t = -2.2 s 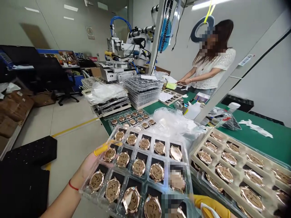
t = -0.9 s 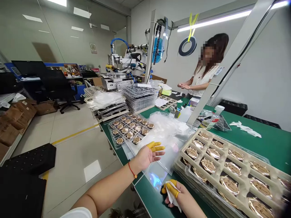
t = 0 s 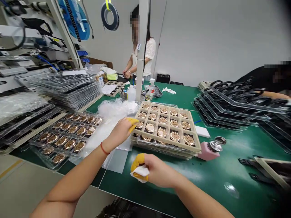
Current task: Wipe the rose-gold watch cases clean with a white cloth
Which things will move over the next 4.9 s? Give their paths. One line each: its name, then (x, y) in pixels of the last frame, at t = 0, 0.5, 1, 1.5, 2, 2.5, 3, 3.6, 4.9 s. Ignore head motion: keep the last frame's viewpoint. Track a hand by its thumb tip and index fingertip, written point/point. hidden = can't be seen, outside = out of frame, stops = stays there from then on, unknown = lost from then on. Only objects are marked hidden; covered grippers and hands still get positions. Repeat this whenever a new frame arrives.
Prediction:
white cloth: (140, 173) (228, 149) (219, 154) (157, 166) (163, 157) (158, 164) (155, 166) (159, 164) (158, 166)
rose-gold watch case: (139, 125) (144, 139) (151, 157) (151, 168) (156, 172) (153, 170) (151, 170) (154, 168) (153, 167)
right hand: (139, 175)/(136, 176) (231, 151)/(224, 145) (209, 155)/(206, 148) (154, 164)/(151, 162) (158, 156)/(157, 159) (153, 164)/(156, 167) (151, 168)/(154, 167) (156, 169)/(157, 166) (156, 161)/(154, 167)

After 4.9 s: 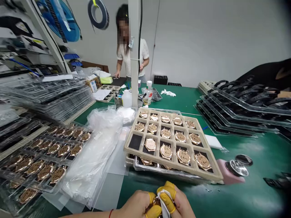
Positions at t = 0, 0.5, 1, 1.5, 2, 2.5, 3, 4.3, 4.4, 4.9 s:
white cloth: (165, 203) (166, 203) (161, 204) (168, 205) (170, 211) (166, 200) (166, 208) (165, 202) (165, 208) (164, 205)
rose-gold watch case: (156, 201) (159, 203) (155, 198) (156, 198) (158, 203) (155, 192) (156, 198) (157, 203) (157, 207) (157, 204)
left hand: (164, 212)/(151, 214) (155, 204)/(154, 205) (153, 199)/(156, 202) (156, 203)/(158, 201) (161, 208)/(159, 212) (157, 198)/(155, 199) (156, 201)/(156, 199) (152, 196)/(157, 198) (153, 198)/(157, 200) (154, 195)/(158, 196)
right hand: (161, 195)/(159, 203) (160, 189)/(159, 196) (153, 204)/(158, 199) (164, 210)/(159, 203) (163, 195)/(159, 203) (158, 199)/(156, 198) (164, 203)/(160, 211) (160, 206)/(162, 205) (156, 211)/(162, 208) (159, 209)/(161, 208)

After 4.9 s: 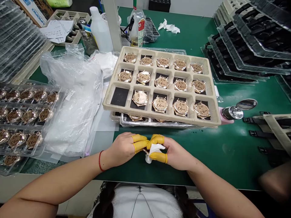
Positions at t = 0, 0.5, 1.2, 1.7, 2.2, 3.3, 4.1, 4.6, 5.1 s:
white cloth: (154, 151) (153, 157) (163, 144) (155, 147) (149, 153) (163, 152) (152, 161) (164, 157) (156, 144)
rose-gold watch case: (147, 151) (148, 150) (144, 139) (146, 144) (148, 148) (132, 142) (122, 110) (116, 95) (116, 95)
rose-gold watch case: (140, 97) (140, 97) (140, 97) (140, 97) (140, 97) (140, 97) (140, 97) (141, 143) (145, 144)
left hand: (144, 145)/(148, 145) (144, 148)/(149, 148) (146, 144)/(147, 136) (150, 155)/(152, 134) (148, 153)/(153, 144) (131, 165)/(146, 137) (141, 102)/(142, 97) (152, 152)/(146, 140) (153, 150)/(147, 148)
right hand: (149, 156)/(151, 153) (147, 155)/(151, 156) (156, 147)/(154, 147) (147, 147)/(150, 150) (143, 157)/(145, 145) (159, 151)/(152, 152) (146, 159)/(148, 155) (162, 158)/(159, 152) (150, 146)/(150, 141)

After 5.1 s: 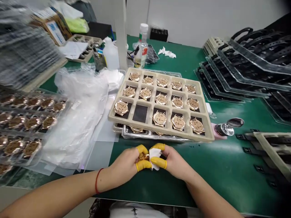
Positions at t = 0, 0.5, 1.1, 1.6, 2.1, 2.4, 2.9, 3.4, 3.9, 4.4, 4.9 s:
white cloth: (155, 157) (152, 163) (167, 154) (157, 158) (161, 160) (154, 160) (163, 150) (159, 158) (162, 159) (157, 159) (170, 162)
rose-gold watch case: (145, 157) (145, 162) (152, 163) (149, 161) (150, 162) (147, 161) (148, 156) (146, 155) (149, 152) (149, 158) (151, 154)
left hand: (152, 163)/(146, 161) (143, 164)/(140, 171) (152, 166)/(150, 172) (150, 167)/(145, 172) (145, 159)/(149, 160) (143, 158)/(142, 166) (153, 158)/(152, 167) (148, 159)/(149, 157) (146, 154)/(151, 152) (145, 161)/(144, 167) (148, 159)/(152, 155)
right hand: (150, 159)/(149, 154) (147, 160)/(153, 168) (163, 158)/(161, 157) (153, 164)/(153, 158) (158, 163)/(154, 164) (149, 166)/(153, 164) (165, 152)/(160, 153) (152, 162)/(155, 160) (158, 155)/(154, 148) (153, 155)/(151, 157) (165, 155)/(161, 154)

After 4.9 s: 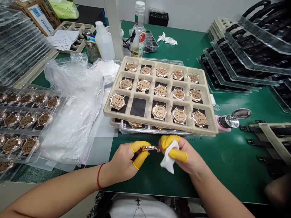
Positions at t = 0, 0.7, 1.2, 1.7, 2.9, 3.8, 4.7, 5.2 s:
white cloth: (170, 157) (157, 160) (159, 170) (150, 158) (158, 149) (160, 157) (166, 146) (163, 154)
rose-gold watch case: (150, 148) (148, 155) (149, 165) (146, 157) (147, 148) (147, 155) (151, 156) (146, 154)
left hand: (146, 154)/(151, 150) (144, 149)/(150, 147) (146, 159)/(155, 157) (146, 159)/(146, 162) (146, 150)/(151, 145) (148, 157)/(148, 154) stops
right hand: (164, 150)/(161, 149) (154, 155)/(151, 156) (158, 168)/(155, 165) (152, 157)/(148, 158) (158, 150)/(151, 151) (157, 157)/(152, 155) (165, 145)/(162, 148) (165, 153)/(158, 149)

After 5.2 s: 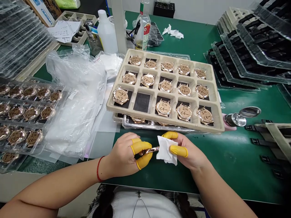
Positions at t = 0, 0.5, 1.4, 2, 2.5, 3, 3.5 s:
white cloth: (167, 151) (160, 154) (160, 172) (159, 164) (173, 158) (156, 152) (161, 144)
rose-gold watch case: (150, 150) (152, 150) (151, 174) (153, 150) (152, 150) (149, 150) (159, 159)
left hand: (148, 151)/(150, 151) (151, 151)/(152, 147) (149, 161)/(146, 167) (158, 161)/(156, 166) (152, 156)/(151, 160) (145, 147)/(142, 154) (155, 158)/(156, 158)
right hand: (169, 150)/(162, 145) (159, 151)/(154, 147) (157, 171)/(160, 169) (155, 161)/(155, 154) (167, 152)/(163, 152) (152, 149)/(156, 152) (158, 140)/(158, 141)

